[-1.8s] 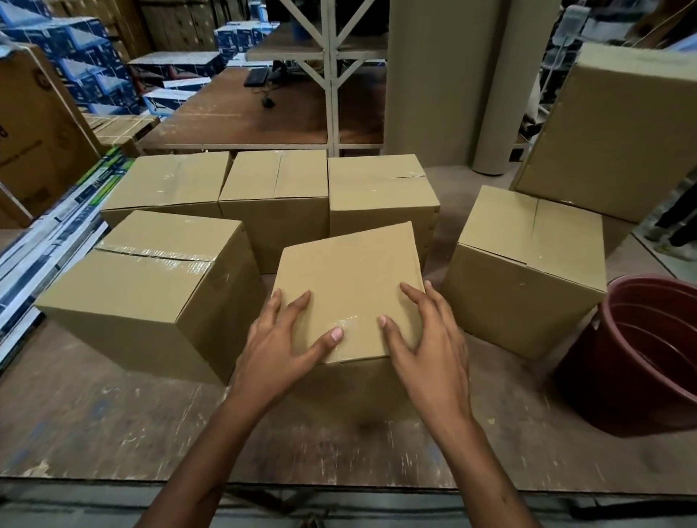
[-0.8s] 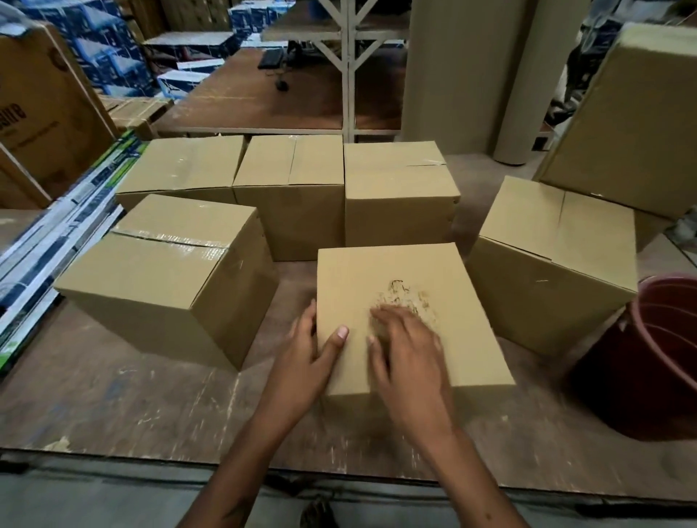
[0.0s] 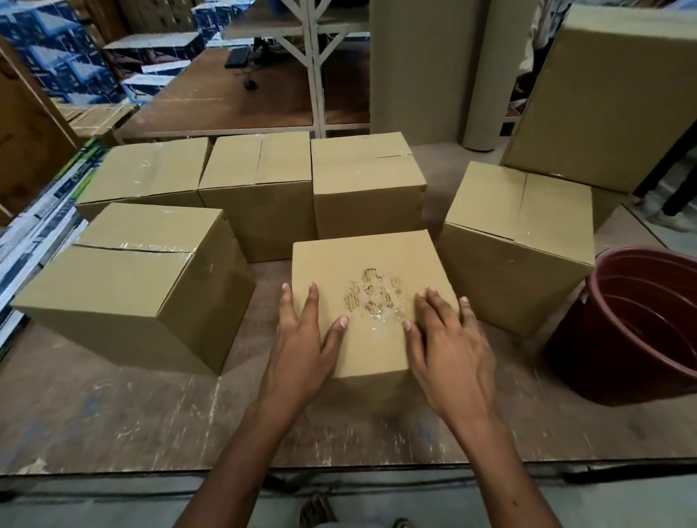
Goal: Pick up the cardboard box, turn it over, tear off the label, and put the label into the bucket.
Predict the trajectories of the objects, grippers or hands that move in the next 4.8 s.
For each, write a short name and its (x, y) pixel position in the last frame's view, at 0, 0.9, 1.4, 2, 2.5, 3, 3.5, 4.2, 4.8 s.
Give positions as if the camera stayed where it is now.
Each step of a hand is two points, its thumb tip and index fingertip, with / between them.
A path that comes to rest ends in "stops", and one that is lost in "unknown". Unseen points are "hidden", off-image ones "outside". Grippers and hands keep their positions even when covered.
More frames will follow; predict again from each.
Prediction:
stained cardboard box: (372, 321) (368, 309) (324, 300) (312, 299) (340, 293) (339, 305) (360, 294) (341, 300) (340, 301)
white barcode label with clear tape: hidden hidden hidden hidden hidden hidden (411, 229) (407, 234) (390, 238)
left hand: (343, 312)/(310, 276) (369, 358)/(328, 285) (291, 303)/(295, 259) (295, 355)/(257, 275) (304, 342)/(266, 280) (315, 361)/(277, 292) (308, 351)/(273, 301) (311, 354)/(279, 305) (348, 368)/(313, 300)
right hand: (412, 317)/(425, 292) (422, 311)/(456, 284) (307, 295)/(312, 262) (380, 309)/(383, 292) (398, 298)/(407, 275) (389, 305)/(399, 285) (362, 291)/(377, 268) (389, 290)/(393, 272) (401, 315)/(399, 295)

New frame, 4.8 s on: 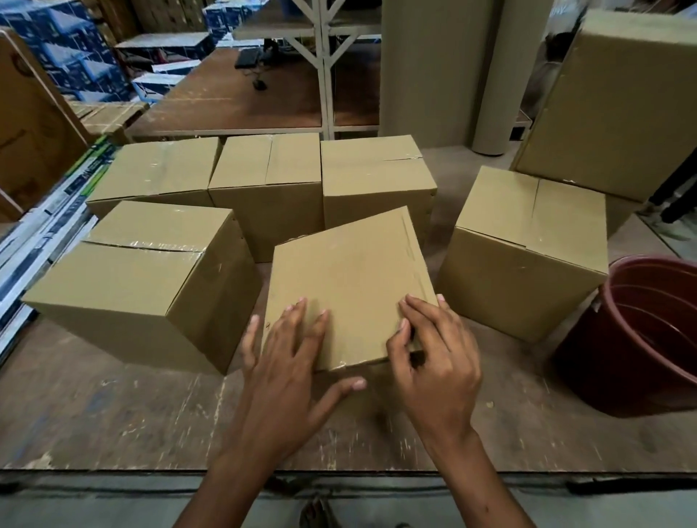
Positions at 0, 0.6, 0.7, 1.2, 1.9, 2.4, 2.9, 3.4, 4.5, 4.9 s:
stained cardboard box: (351, 305) (338, 306) (336, 305) (327, 303) (359, 308) (381, 311) (379, 313) (375, 309) stops
white barcode label with clear tape: (404, 243) (386, 246) (384, 245) (330, 241) (334, 237) (348, 255) (344, 251) (335, 249) (344, 251) (343, 251)
left hand: (358, 373)/(323, 304) (371, 338)/(410, 264) (369, 341)/(402, 266) (319, 379)/(311, 295) (321, 364)/(299, 294) (342, 368)/(324, 311) (331, 285)/(330, 249) (326, 281)/(324, 245) (328, 258)/(325, 227) (333, 259)/(325, 228)
right hand: (412, 320)/(411, 300) (376, 328)/(392, 289) (376, 328)/(385, 294) (371, 336)/(367, 319) (402, 346)/(406, 315) (418, 342)/(418, 318) (349, 296)/(349, 266) (336, 262)/(341, 236) (331, 243)/(363, 247) (331, 245)/(369, 241)

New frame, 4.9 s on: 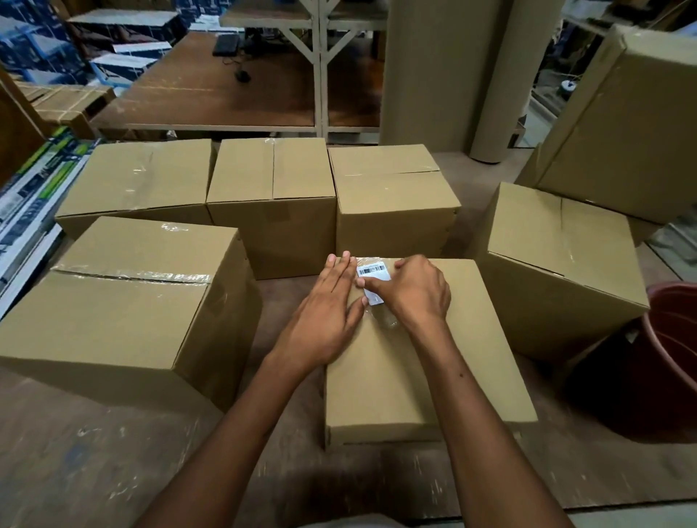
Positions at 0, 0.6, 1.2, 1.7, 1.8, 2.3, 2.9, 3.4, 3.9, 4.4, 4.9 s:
stained cardboard box: (420, 348) (421, 351) (406, 353) (409, 351) stops
white barcode label with clear tape: (374, 281) (375, 283) (376, 260) (382, 235) (380, 234) (386, 226) (389, 266) (410, 312) (430, 328) (482, 342) (668, 368)
left hand: (363, 291)/(350, 253) (365, 290)/(350, 253) (374, 270)/(366, 246) (365, 257)/(349, 235) (366, 259)/(348, 235) (366, 258)/(350, 238) (344, 234)/(364, 252) (388, 301)/(384, 286) (402, 305)/(406, 305) (453, 316)/(450, 309) (597, 330)/(592, 317)
right hand: (359, 274)/(397, 267) (368, 263)/(393, 282) (418, 263)/(390, 243) (380, 241)/(381, 231) (379, 239)/(382, 227) (383, 229)/(386, 222) (415, 269)/(388, 241) (418, 305)/(441, 281) (445, 305)/(448, 293) (503, 337)/(527, 312) (676, 374)/(670, 354)

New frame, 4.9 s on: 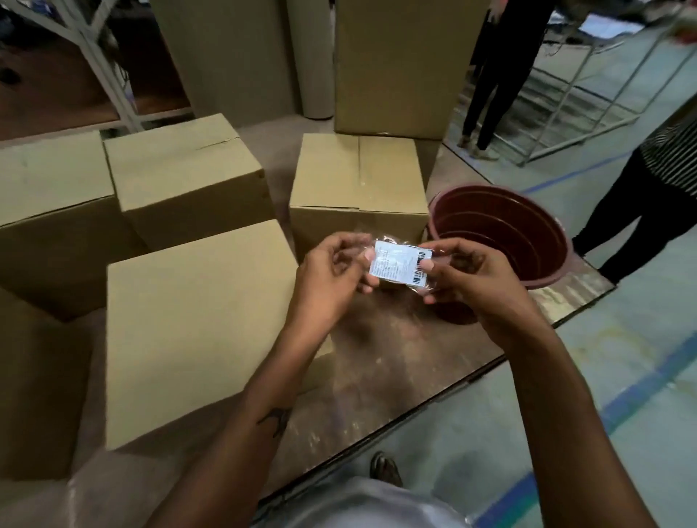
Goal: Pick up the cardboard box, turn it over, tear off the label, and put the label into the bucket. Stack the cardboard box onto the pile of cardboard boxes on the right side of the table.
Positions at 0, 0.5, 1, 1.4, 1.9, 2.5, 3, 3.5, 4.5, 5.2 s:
stained cardboard box: (212, 337) (212, 337) (212, 337) (212, 337) (212, 337) (211, 327) (177, 334) (109, 327) (260, 95) (378, 90)
white barcode label with clear tape: (400, 263) (507, 226) (473, 254) (487, 265) hidden hidden hidden hidden hidden hidden
left hand: (366, 249)/(364, 238) (448, 232)/(432, 217) (449, 236)/(440, 225) (470, 245)/(464, 230) (445, 244)/(436, 229) (224, 310)/(196, 291) (128, 342)/(105, 335) (99, 387)/(15, 351) (241, 198)/(184, 166) (321, 166)/(284, 137)
right hand: (425, 264)/(423, 249) (519, 221)/(523, 218) (473, 235)/(465, 238) (471, 226)/(462, 223) (454, 231)/(448, 224) (264, 304)/(290, 257) (254, 320)/(285, 288) (248, 376)/(301, 301) (377, 214)/(431, 170) (412, 180)/(460, 147)

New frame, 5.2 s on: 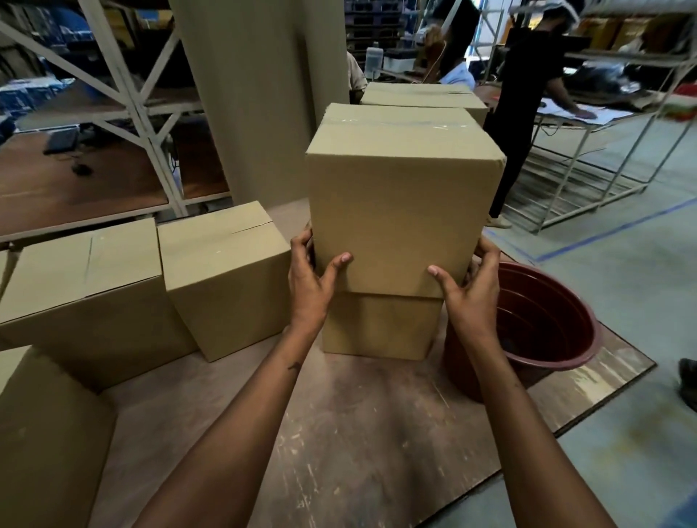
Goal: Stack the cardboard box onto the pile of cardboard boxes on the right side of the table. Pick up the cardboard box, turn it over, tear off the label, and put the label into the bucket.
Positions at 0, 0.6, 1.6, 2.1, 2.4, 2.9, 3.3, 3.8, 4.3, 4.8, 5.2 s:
stained cardboard box: (401, 205) (396, 197) (336, 225) stops
taped cardboard box: (46, 441) (46, 441) (46, 441) (46, 441) outside (39, 467) (181, 408) (206, 405) (192, 381) (216, 399) (193, 413)
left hand: (347, 251)/(314, 227) (344, 238)/(310, 209) (130, 402)/(100, 379) outside outside outside (70, 465)/(62, 456) (124, 452)/(106, 445) (141, 484)/(90, 466) (199, 523)/(128, 508) (159, 497)/(70, 473)
right hand: (431, 262)/(473, 233) (424, 250)/(469, 222) (198, 378)/(206, 331) outside outside (107, 420)/(149, 359) (246, 391)/(272, 342) (263, 386)/(289, 338) (249, 421)/(289, 338) (281, 457)/(304, 404) (257, 435)/(293, 362)

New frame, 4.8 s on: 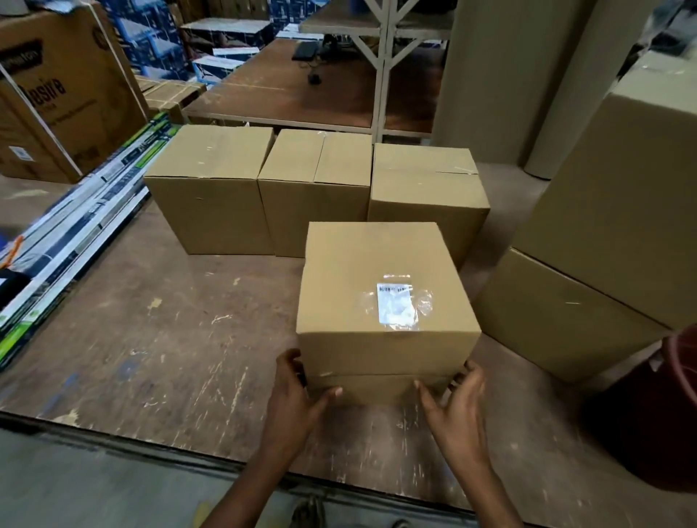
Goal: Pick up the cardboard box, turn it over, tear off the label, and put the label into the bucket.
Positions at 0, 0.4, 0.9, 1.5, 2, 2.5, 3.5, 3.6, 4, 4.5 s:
left hand: (342, 386)/(303, 346) (345, 351)/(303, 300) (367, 314)/(366, 294) (372, 308)/(374, 293) (365, 311)/(367, 301) (350, 299)/(359, 286) (353, 290)/(362, 281) (342, 286)/(351, 272) (337, 295)/(337, 278) (329, 289)/(338, 276)
right hand: (415, 381)/(453, 353) (428, 352)/(483, 312) (396, 311)/(408, 294) (397, 313)/(421, 286) (392, 314)/(406, 292) (380, 319)/(387, 298) (381, 317)/(387, 292) (368, 321)/(372, 296) (391, 324)/(382, 296) (378, 311)/(364, 301)

